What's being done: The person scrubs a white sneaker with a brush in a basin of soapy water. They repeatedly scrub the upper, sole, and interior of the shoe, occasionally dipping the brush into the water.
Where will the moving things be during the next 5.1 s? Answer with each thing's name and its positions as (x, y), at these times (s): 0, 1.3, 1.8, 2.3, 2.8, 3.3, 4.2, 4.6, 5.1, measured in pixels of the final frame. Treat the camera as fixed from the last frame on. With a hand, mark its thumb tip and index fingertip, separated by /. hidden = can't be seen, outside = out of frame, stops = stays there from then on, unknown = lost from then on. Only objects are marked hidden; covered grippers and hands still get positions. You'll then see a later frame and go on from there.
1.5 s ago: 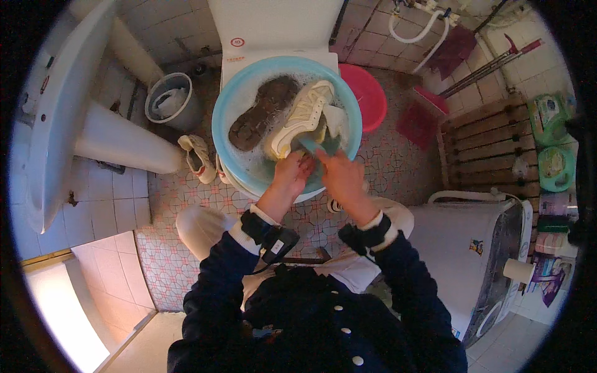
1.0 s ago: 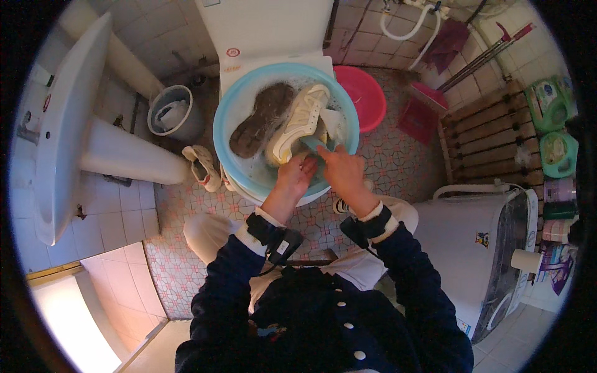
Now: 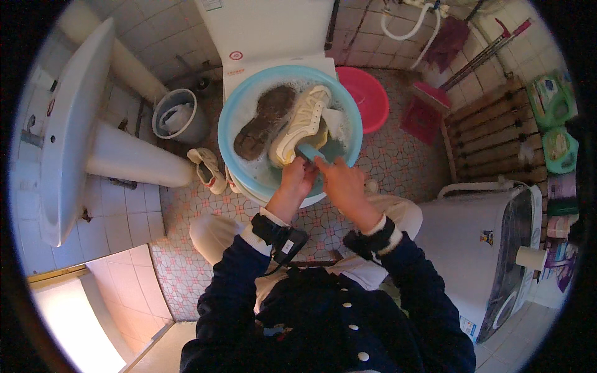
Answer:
light blue scrub brush: (312, 153) (317, 144) (316, 143) (310, 153) (315, 149) (322, 142) (312, 145) (312, 141) (303, 142)
left hand: (305, 156)/(306, 149) (307, 156)/(309, 149) (306, 154)/(308, 148) (305, 154)/(306, 148) (308, 155)/(308, 148) (308, 155)/(311, 150) (306, 156)/(308, 150) (296, 157)/(302, 157) (286, 148)/(287, 149)
right hand: (331, 172)/(323, 156) (332, 167)/(324, 151) (331, 165)/(324, 151) (331, 165)/(323, 150) (331, 165)/(325, 151) (333, 167)/(326, 151) (330, 165)/(319, 150) (326, 155)/(321, 141) (313, 156)/(307, 146)

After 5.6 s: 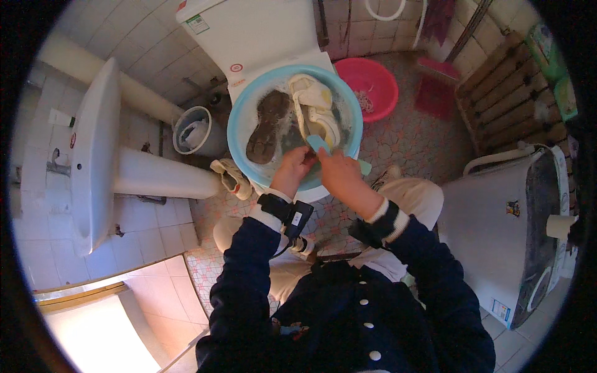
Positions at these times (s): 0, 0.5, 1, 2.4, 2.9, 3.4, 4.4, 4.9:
left hand: (310, 158)/(314, 152) (313, 145)/(315, 144) (312, 155)/(313, 150) (317, 153)/(316, 150) (312, 148)/(315, 143) (311, 144)/(312, 139) (314, 142)/(314, 139) (312, 134)/(316, 133)
right hand: (328, 168)/(324, 153) (328, 165)/(323, 150) (319, 157)/(315, 138) (327, 156)/(327, 152) (330, 155)/(326, 148) (330, 149)/(325, 141) (335, 156)/(326, 144) (336, 150)/(328, 136)

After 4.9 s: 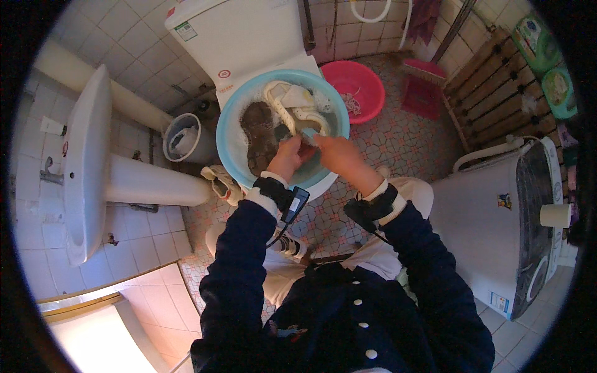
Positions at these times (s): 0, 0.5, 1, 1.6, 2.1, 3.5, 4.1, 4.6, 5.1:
right hand: (325, 151)/(316, 137) (319, 144)/(318, 138) (322, 148)/(320, 139) (316, 151)/(313, 142) (318, 141)/(310, 128) (324, 151)/(316, 145) stops

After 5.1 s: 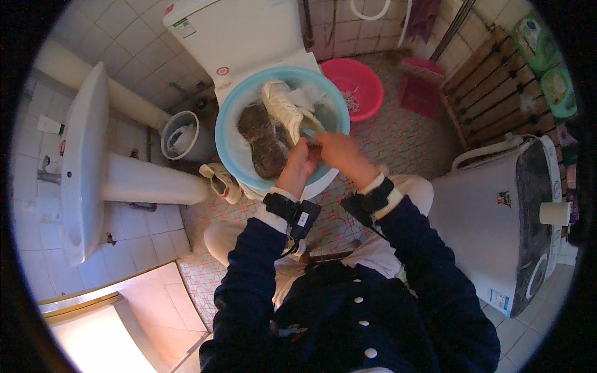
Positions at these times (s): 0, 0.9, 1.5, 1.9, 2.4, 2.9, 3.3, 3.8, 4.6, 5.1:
left hand: (306, 139)/(311, 136) (304, 141)/(308, 140) (305, 139)/(310, 136) (302, 139)/(309, 137) (300, 139)/(308, 137) (301, 139)/(307, 136) (301, 138)/(309, 138) (298, 136)/(307, 133) (307, 132)/(323, 132) (311, 139)/(318, 132)
right hand: (321, 148)/(321, 143) (322, 146)/(320, 140) (323, 151)/(321, 146) (322, 150)/(321, 146) (321, 148)/(321, 145) (322, 142)/(320, 137) (326, 141)/(319, 132) (322, 139)/(318, 133) (323, 129)/(317, 124) (327, 150)/(324, 144)

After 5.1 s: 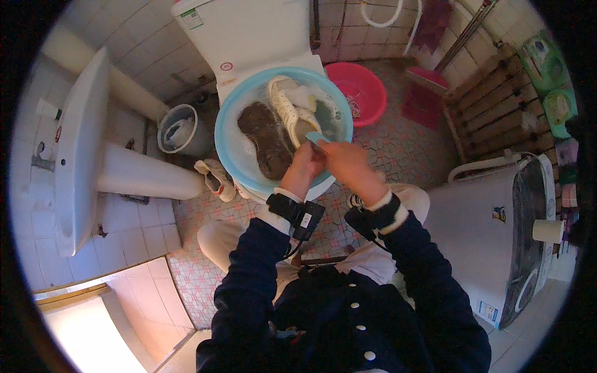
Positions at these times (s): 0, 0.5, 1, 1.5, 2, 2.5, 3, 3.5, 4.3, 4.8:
left hand: (312, 141)/(319, 135) (307, 145)/(311, 137) (307, 143)/(311, 138) (307, 144)/(311, 139) (304, 149)/(310, 146) stops

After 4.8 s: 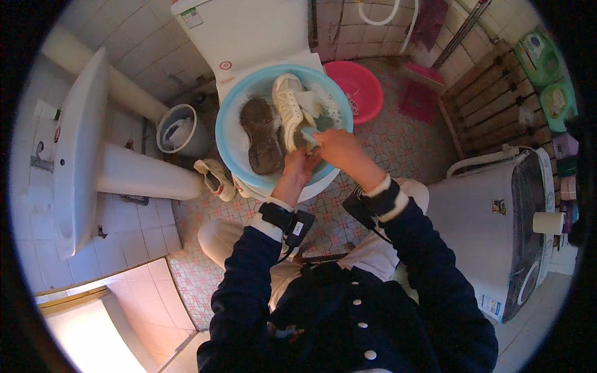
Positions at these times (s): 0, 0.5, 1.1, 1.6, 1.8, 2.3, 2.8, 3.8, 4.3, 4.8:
light blue scrub brush: (311, 134) (309, 144) (311, 142) (311, 135) (313, 144) (318, 119) (309, 130) (308, 136) (296, 135) (303, 136)
left hand: (306, 147)/(310, 143) (307, 149)/(310, 145) (307, 148)/(311, 144) (306, 147)/(311, 143) (308, 148)/(311, 144) (302, 145)/(307, 143) (302, 146)/(306, 143) (303, 147)/(305, 143) (286, 144)/(286, 147) (295, 140)/(296, 141)
right hand: (323, 150)/(317, 143) (322, 157)/(320, 153) (323, 153)/(323, 150) (320, 145)/(321, 140) (323, 156)/(322, 154) (335, 123)/(324, 116) (322, 137)/(312, 130) (319, 151)/(314, 144) (304, 144)/(299, 137) (309, 152)/(307, 146)

